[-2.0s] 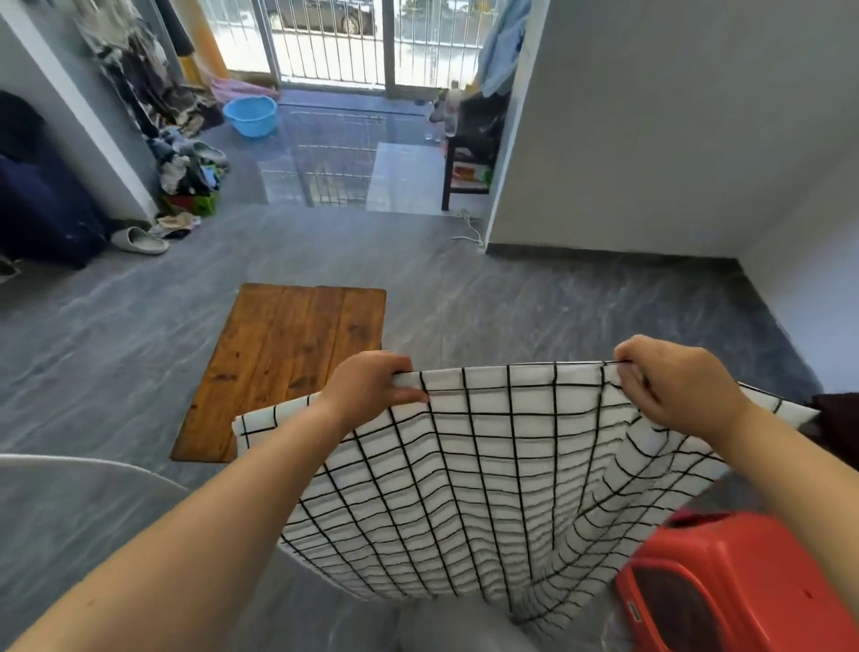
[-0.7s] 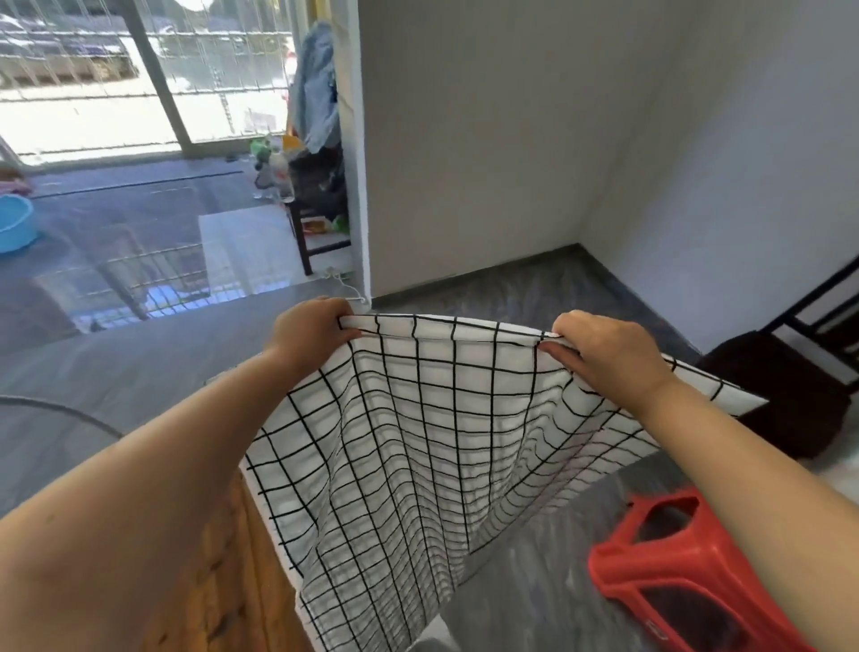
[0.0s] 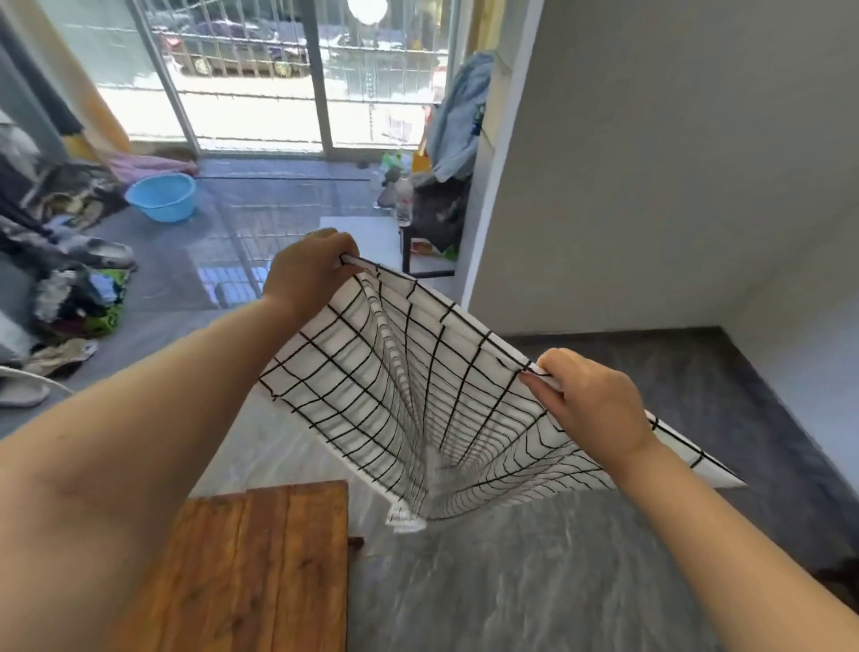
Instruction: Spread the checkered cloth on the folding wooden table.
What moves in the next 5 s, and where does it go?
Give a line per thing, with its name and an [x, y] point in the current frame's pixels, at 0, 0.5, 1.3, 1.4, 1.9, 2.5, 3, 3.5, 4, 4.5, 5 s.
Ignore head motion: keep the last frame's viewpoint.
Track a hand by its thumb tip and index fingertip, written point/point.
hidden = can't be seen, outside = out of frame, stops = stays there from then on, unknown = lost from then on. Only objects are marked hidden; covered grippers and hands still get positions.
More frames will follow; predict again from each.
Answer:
white checkered cloth: [429, 403] [228, 372] outside outside outside [40, 528] [66, 424] [84, 393] [81, 361] [63, 428] [87, 615]
left hand: [362, 263]/[349, 261] [145, 281]/[134, 271] outside outside outside outside outside outside outside outside outside
right hand: [525, 372]/[547, 379] [350, 382]/[381, 380] [79, 565]/[70, 553] [82, 562]/[78, 551] [161, 500]/[159, 492] [222, 470]/[223, 464] [202, 380]/[209, 379] [203, 339]/[211, 341] [208, 307]/[217, 307] [218, 404]/[218, 398] [249, 618]/[248, 603]

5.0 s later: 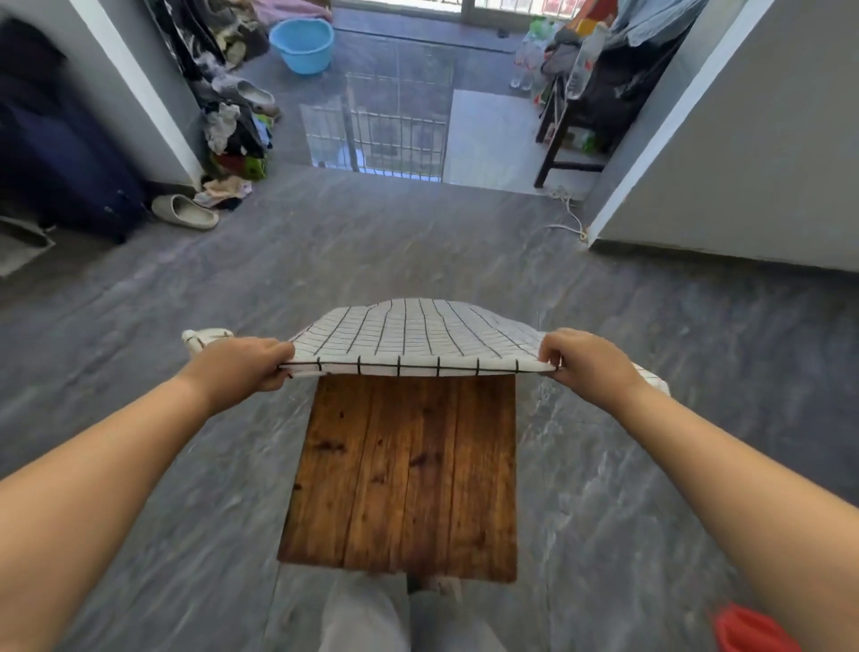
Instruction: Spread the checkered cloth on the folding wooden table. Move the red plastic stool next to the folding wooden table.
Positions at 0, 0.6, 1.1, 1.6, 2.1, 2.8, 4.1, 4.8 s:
white checkered cloth: [419, 339] [418, 418] [399, 448] [410, 457] [410, 456] [414, 422] [645, 482] [645, 482]
left hand: [270, 379]/[268, 369] [254, 516]/[242, 514] [242, 607]/[237, 601] outside outside [360, 573]/[371, 513] [636, 513]/[631, 442] outside
right hand: [542, 373]/[544, 361] [521, 547]/[518, 540] [499, 636]/[493, 631] outside outside [469, 583]/[464, 527] [699, 565]/[731, 520] outside

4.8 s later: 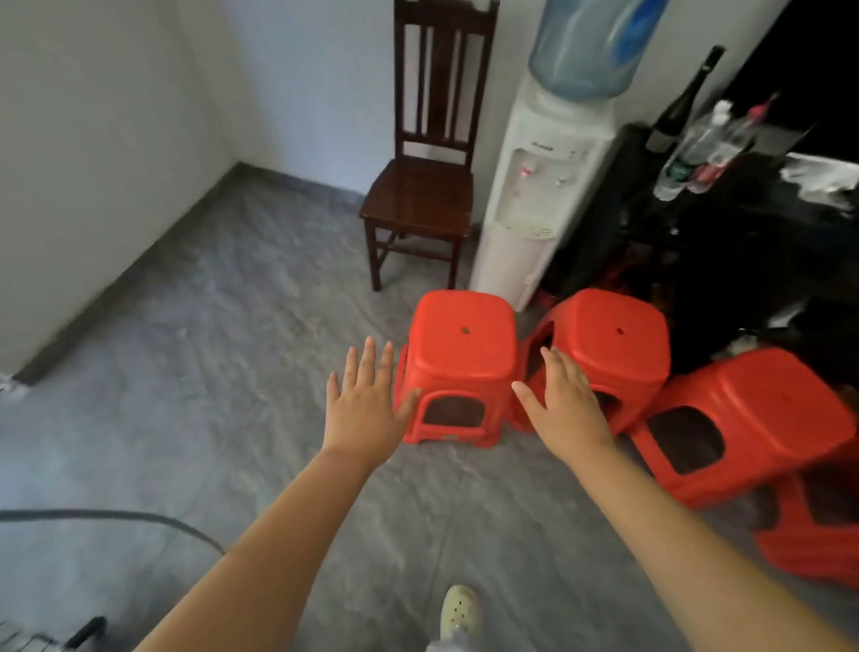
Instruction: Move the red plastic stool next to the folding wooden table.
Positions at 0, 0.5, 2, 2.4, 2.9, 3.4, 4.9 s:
red plastic stool: [459, 360] [459, 360] [432, 342] [301, 280] outside outside outside
left hand: [415, 388]/[384, 341] [448, 316]/[420, 288] [403, 274]/[362, 273] [236, 223]/[171, 236] outside outside outside
right hand: [516, 380]/[548, 344] [509, 321]/[541, 306] [459, 273]/[495, 264] [305, 193]/[345, 167] outside outside outside

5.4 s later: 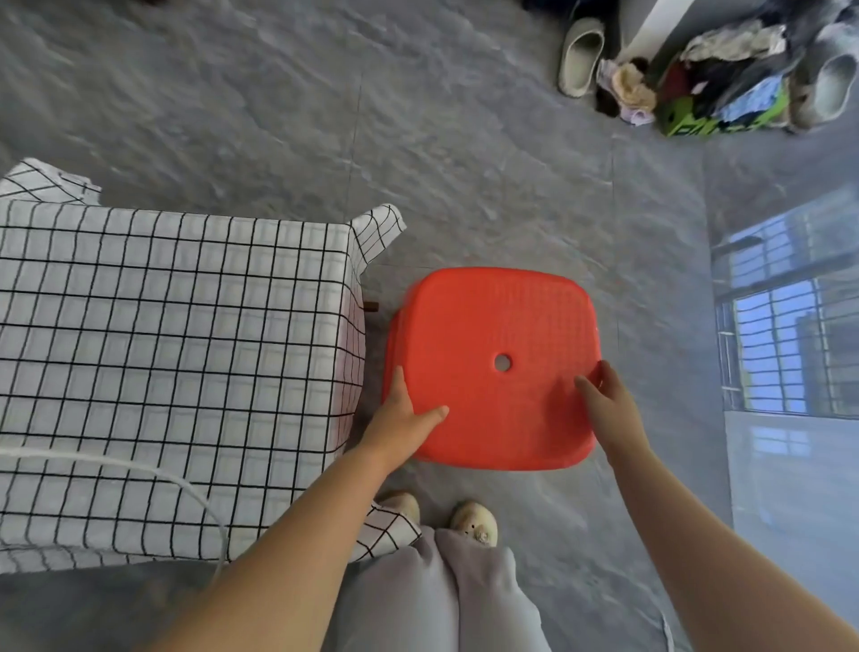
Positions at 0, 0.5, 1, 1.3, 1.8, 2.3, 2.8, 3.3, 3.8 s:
red plastic stool: [497, 366] [470, 411] stops
left hand: [453, 404]/[406, 363] [406, 350]/[332, 291] unknown
right hand: [570, 374]/[585, 369] [571, 325]/[602, 282] unknown

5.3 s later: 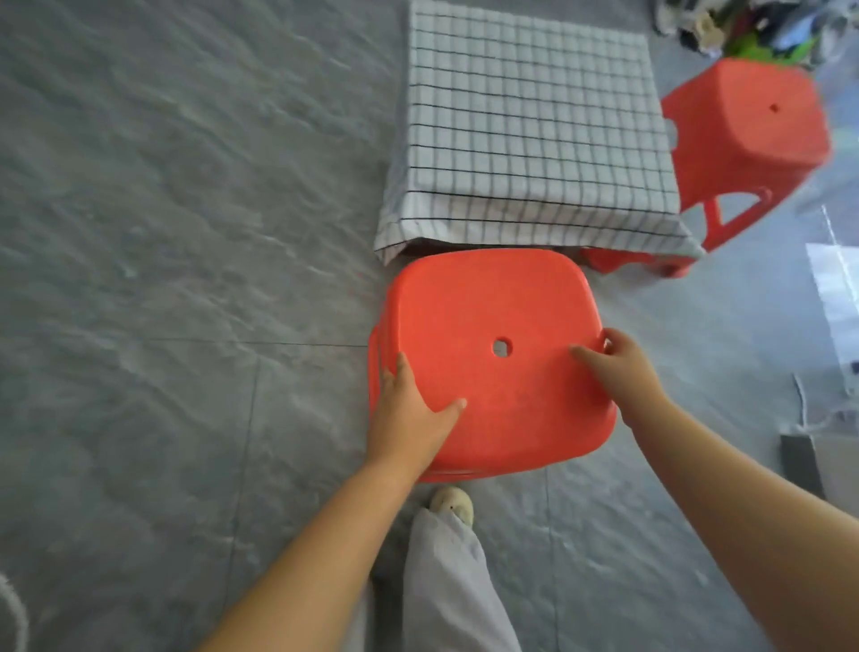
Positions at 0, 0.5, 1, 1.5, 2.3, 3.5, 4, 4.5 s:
red plastic stool: [497, 360] [607, 345] [582, 370] [560, 366] stops
left hand: [463, 394]/[397, 348] [588, 372]/[531, 326] [557, 395]/[505, 354] [407, 361]/[358, 326] outside outside outside outside
right hand: [569, 343]/[583, 346] [671, 339]/[677, 343] [630, 388]/[650, 374] [486, 326]/[510, 298] outside outside outside outside

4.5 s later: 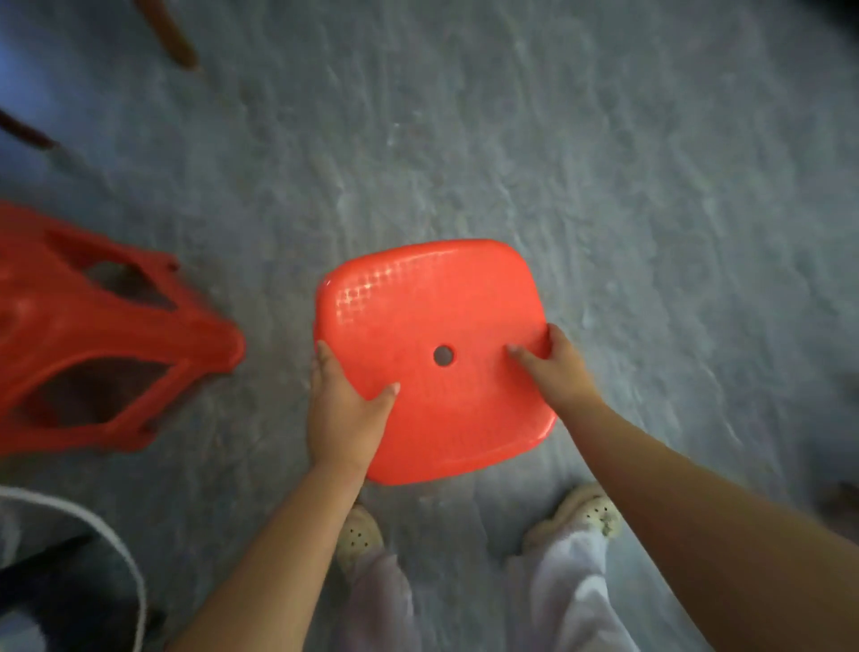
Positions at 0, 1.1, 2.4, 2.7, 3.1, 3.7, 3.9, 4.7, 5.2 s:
red plastic stool: [440, 358] outside outside outside hidden hidden hidden hidden hidden
red stool with floral printed seat: [94, 336] [94, 336] [94, 336] [94, 336] [94, 336] [94, 336] [94, 336] [61, 318] [56, 176]
left hand: [394, 381]/[318, 338] outside [858, 236]/[796, 213] [589, 251]/[525, 231] [180, 354]/[121, 345] outside outside outside outside
right hand: [507, 343]/[531, 329] outside outside [691, 235]/[705, 198] [259, 277]/[276, 228] [3, 271]/[36, 222] outside outside outside

